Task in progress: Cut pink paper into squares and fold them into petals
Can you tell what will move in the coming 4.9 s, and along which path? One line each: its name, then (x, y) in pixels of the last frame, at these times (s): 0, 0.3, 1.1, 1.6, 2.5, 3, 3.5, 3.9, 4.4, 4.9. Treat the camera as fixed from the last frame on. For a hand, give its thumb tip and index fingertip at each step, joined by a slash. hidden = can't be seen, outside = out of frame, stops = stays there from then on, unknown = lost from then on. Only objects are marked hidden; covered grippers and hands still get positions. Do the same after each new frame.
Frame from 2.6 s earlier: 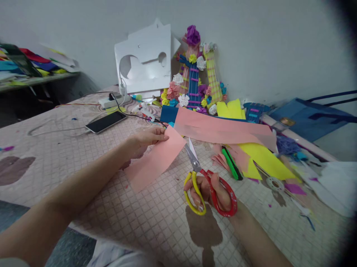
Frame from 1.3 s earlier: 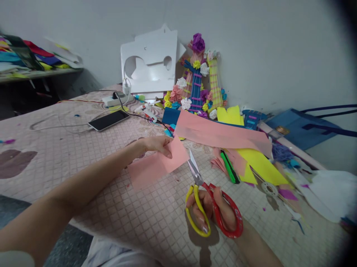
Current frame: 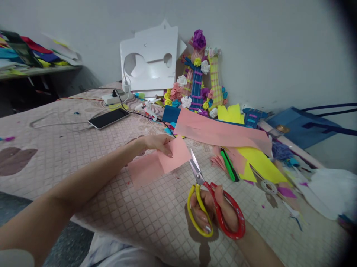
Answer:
red and yellow scissors: (202, 185) (201, 180) (200, 180) (201, 178) (200, 175) (198, 175) (199, 172) (198, 171) (203, 160) (199, 164)
pink paper square: (175, 155) (175, 155) (175, 157) (176, 157) (176, 158) (176, 160) (176, 160) (176, 161) (176, 142) (178, 142)
left hand: (170, 161)/(178, 154) (171, 161)/(178, 155) (172, 162)/(178, 155) (171, 161)/(177, 155) (173, 162)/(177, 157) (170, 166)/(177, 159) (170, 166)/(178, 159) (171, 168)/(180, 160) (175, 146)/(175, 142) (178, 146)/(179, 142)
right hand: (219, 185)/(194, 206) (215, 180)/(192, 200) (214, 180)/(191, 202) (212, 178)/(197, 199) (210, 175)/(194, 194) (209, 174)/(188, 192) (206, 173)/(193, 189) (205, 169)/(191, 186) (198, 164)/(206, 168) (201, 162)/(201, 164)

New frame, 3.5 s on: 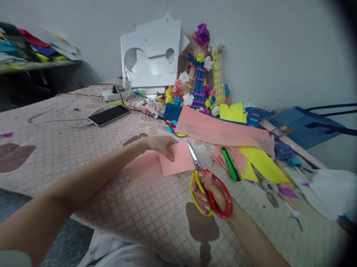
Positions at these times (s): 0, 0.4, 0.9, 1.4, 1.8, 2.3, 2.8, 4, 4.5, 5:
red and yellow scissors: (201, 171) (200, 170) (205, 159) (200, 162) stops
short pink paper strip: (156, 164) (156, 165) (159, 157) (161, 158) (161, 163) (159, 148) (156, 134) stops
pink paper square: (177, 159) (178, 160) (177, 140) (179, 141) (185, 151) (197, 148) (195, 167) (177, 178) stops
left hand: (171, 165)/(180, 157) (172, 167)/(181, 159) (176, 144)/(177, 140) (179, 144)/(180, 140) (182, 152)/(183, 149) (164, 143)/(165, 141) (184, 151)/(186, 143) (166, 186)/(167, 189) (173, 184)/(171, 185) (174, 182)/(170, 183)
right hand: (208, 172)/(194, 188) (208, 169)/(192, 186) (199, 163)/(207, 167) (202, 161)/(202, 163) (196, 146)/(198, 150) (209, 148)/(209, 150) (201, 163)/(199, 155) (189, 191)/(185, 193) (181, 186)/(183, 188) (182, 185)/(183, 187)

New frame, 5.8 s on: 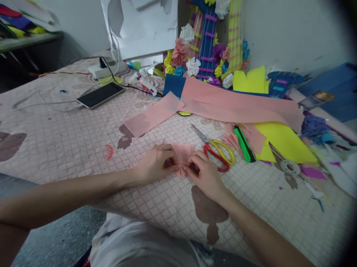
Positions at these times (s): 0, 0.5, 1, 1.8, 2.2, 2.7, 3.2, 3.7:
left hand: (178, 167)/(172, 166) (179, 166)/(173, 166) (178, 167)/(176, 164) (177, 188)/(177, 166) (171, 161)/(174, 158) (179, 170)/(184, 172) (182, 172)/(181, 170) (184, 171)/(185, 174)
right hand: (185, 166)/(188, 169) (186, 166)/(188, 170) (187, 167)/(186, 169) (183, 178)/(185, 169) (180, 173)/(185, 170) (182, 174)/(186, 169) (189, 171)/(186, 168) (198, 164)/(191, 163)

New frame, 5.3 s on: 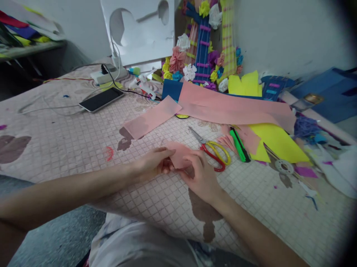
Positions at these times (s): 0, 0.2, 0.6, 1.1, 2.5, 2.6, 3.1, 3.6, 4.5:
left hand: (179, 151)/(176, 158) (174, 169)/(174, 152) (169, 167)/(170, 170) (169, 165)/(170, 165) (175, 166)/(171, 168) (175, 165)/(171, 166) stops
right hand: (183, 168)/(182, 160) (193, 165)/(185, 164) (193, 172)/(185, 167) (187, 172)/(186, 174) (184, 168)/(184, 170) stops

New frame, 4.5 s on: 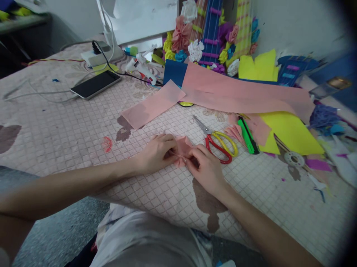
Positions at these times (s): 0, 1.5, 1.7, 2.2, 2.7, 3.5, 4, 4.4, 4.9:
left hand: (177, 157)/(173, 156) (175, 169)/(176, 158) (177, 158)/(175, 157) (181, 162)/(183, 165) (178, 159)/(180, 161) (181, 146)/(180, 143) (177, 146)/(184, 131) (178, 134)/(181, 123) (178, 152)/(178, 154)
right hand: (186, 158)/(188, 162) (179, 166)/(185, 159) (177, 164)/(184, 159) (181, 164)/(185, 159) (202, 156)/(201, 153) (203, 154)/(191, 154) (202, 152)/(197, 146) (196, 156)/(192, 157) (195, 158)/(192, 160)

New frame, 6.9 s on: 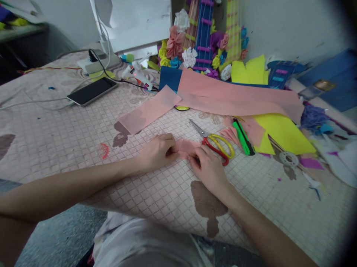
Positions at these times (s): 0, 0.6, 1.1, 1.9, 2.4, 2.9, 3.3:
left hand: (178, 153)/(171, 154) (180, 154)/(179, 154) (175, 152)/(176, 152) (176, 138)/(179, 133) (179, 140)/(177, 140) (190, 152)/(189, 157) (172, 157)/(175, 149)
right hand: (189, 156)/(193, 160) (191, 157)/(187, 156) (195, 158)/(192, 157) (209, 150)/(203, 146) (206, 155)/(195, 150) (187, 161)/(185, 154) (194, 160)/(187, 160)

